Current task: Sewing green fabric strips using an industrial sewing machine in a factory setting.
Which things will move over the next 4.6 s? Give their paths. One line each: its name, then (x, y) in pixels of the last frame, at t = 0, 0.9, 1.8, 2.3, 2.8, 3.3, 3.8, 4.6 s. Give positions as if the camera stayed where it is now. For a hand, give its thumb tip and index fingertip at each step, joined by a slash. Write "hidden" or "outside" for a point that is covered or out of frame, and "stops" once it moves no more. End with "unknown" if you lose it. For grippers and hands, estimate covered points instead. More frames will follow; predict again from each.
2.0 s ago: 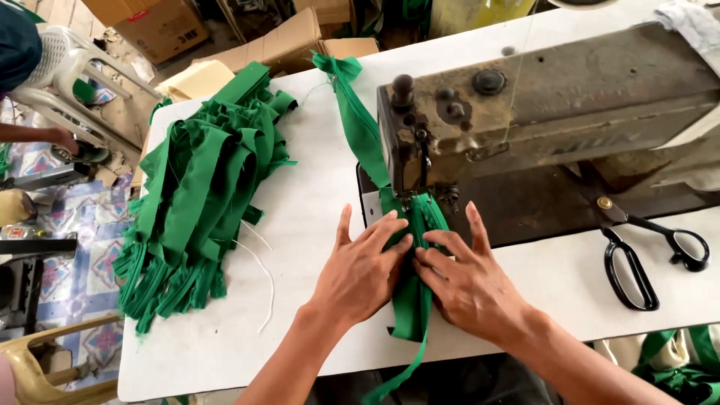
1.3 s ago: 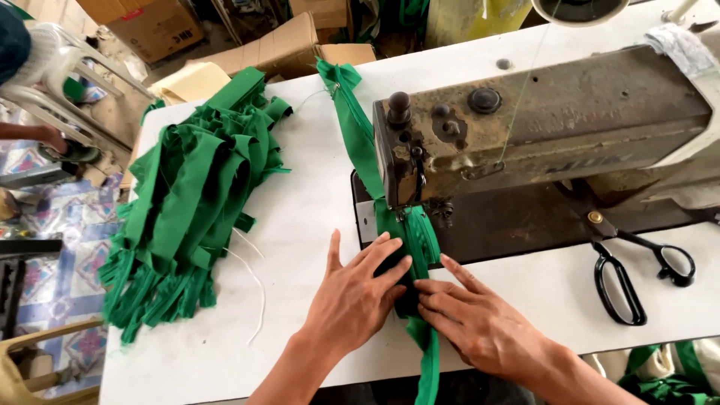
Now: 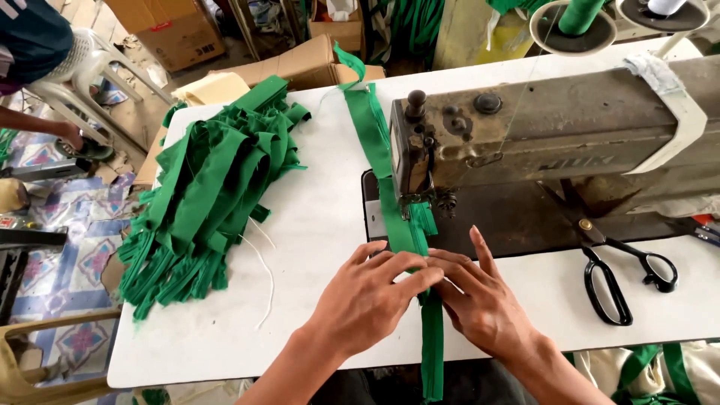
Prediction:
green fabric strip with zipper: (414, 259) (419, 266) (408, 256) (408, 246) (396, 218) (389, 200) (388, 188) (388, 186)
left hand: (411, 283)/(432, 277) (425, 289)/(423, 296) (412, 279)/(414, 250) (407, 281)/(413, 249) (397, 262)/(401, 242) (395, 243)/(398, 223) (388, 231)/(395, 222) (384, 245)/(399, 223)
right hand: (432, 290)/(421, 275) (444, 299)/(430, 290) (429, 324)/(430, 326) (428, 317)/(422, 313) (427, 285)/(417, 287) (423, 271)/(418, 267) (425, 266)/(413, 254) (429, 262)/(414, 244)

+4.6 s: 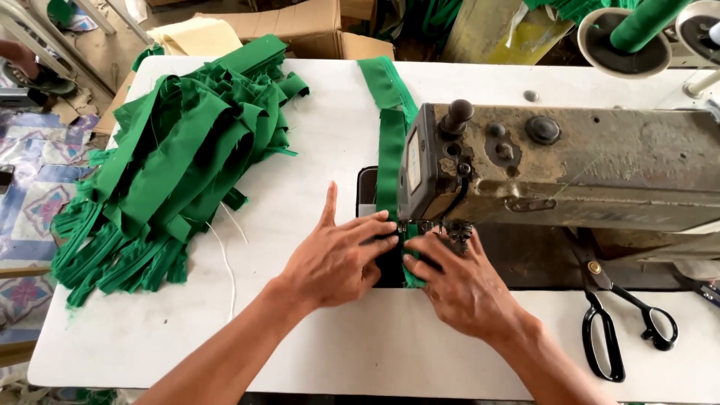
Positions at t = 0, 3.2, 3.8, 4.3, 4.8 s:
green fabric strip with zipper: (389, 191) (375, 210) (380, 214) (369, 214) (367, 212)
left hand: (376, 261)/(396, 238) (382, 253)/(393, 220) (392, 269)/(406, 230) (379, 255)/(398, 235) (385, 271)/(403, 243)
right hand: (422, 282)/(407, 260) (694, 323)/(710, 287) (587, 313)/(584, 310) (429, 247)/(410, 240) (401, 271)/(406, 243)

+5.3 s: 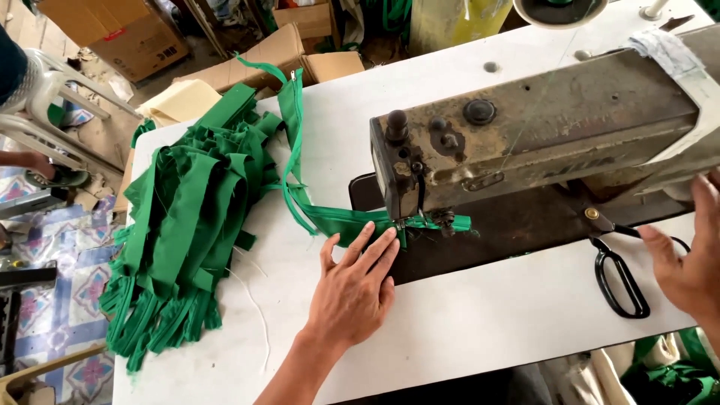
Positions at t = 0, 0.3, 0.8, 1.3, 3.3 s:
green fabric strip with zipper: (356, 225) (358, 224) (353, 220) (350, 216) (349, 209)
left hand: (387, 275)/(398, 243) (389, 276)/(397, 242) (388, 269)/(395, 234) (389, 267)/(393, 229) (158, 237)/(173, 245)
right hand: (644, 229)/(694, 178) (633, 235)/(674, 195) (630, 241)/(686, 188) (620, 241)/(670, 197) (467, 316)/(475, 294)

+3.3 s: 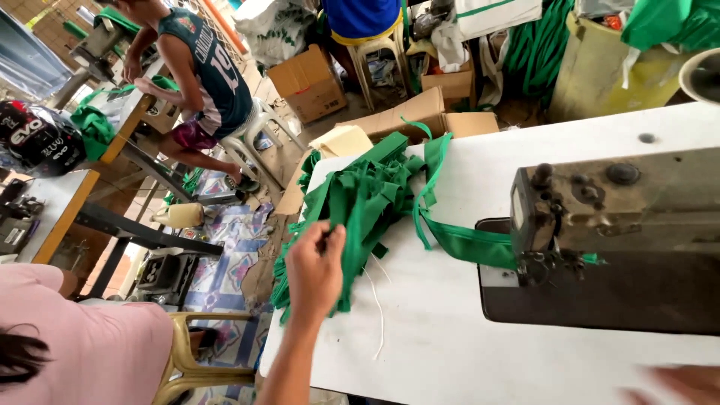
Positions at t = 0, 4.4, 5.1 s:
green fabric strip with zipper: (353, 242) (523, 402) outside
left hand: (342, 232)/(345, 241) (514, 379)/(518, 379) outside/(541, 403)
right hand: (581, 386)/(593, 364) (552, 391)/outside outside

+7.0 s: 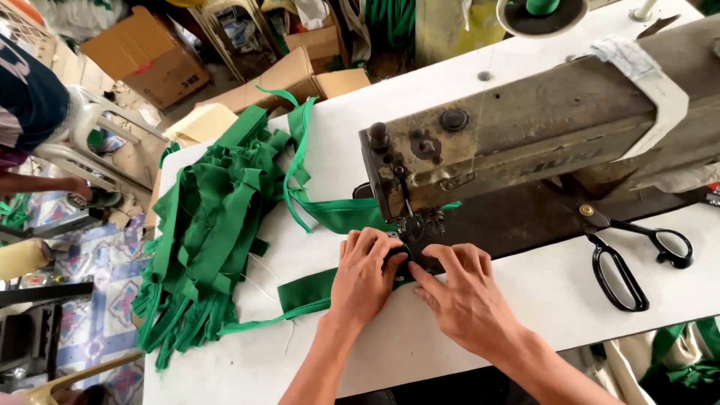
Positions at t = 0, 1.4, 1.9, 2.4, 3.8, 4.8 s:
green fabric strip with zipper: (321, 292) (326, 263) (315, 262) (304, 263) (304, 281) (302, 271)
left hand: (403, 252)/(398, 246) (395, 271)/(398, 239) (391, 253)/(395, 234) (389, 253)/(387, 234) (381, 243)/(383, 250) (382, 270)/(389, 237)
right hand: (418, 288)/(413, 267) (644, 224)/(687, 182) unknown

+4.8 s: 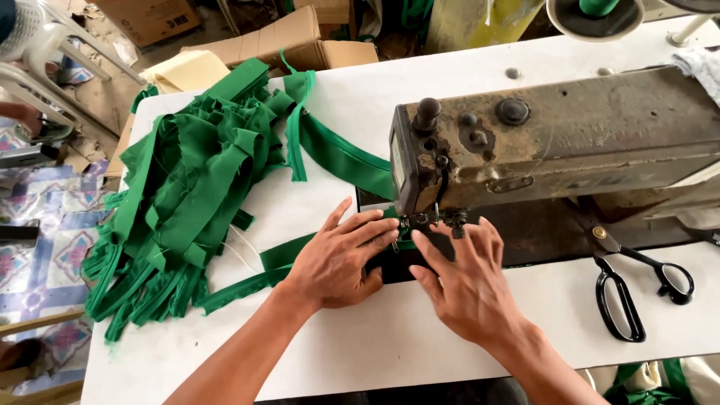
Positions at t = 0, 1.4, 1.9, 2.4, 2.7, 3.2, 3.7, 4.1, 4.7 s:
green fabric strip with zipper: (295, 256) (300, 252) (339, 233) (381, 277) (407, 286) (407, 310) (413, 300) stops
left hand: (384, 267)/(395, 232) (379, 261)/(398, 225) (326, 251)/(328, 245) (371, 333)/(384, 326) (416, 351)/(419, 356) (387, 275)/(404, 241) (396, 272)/(406, 230) (393, 263)/(405, 226) (402, 290)/(411, 266)

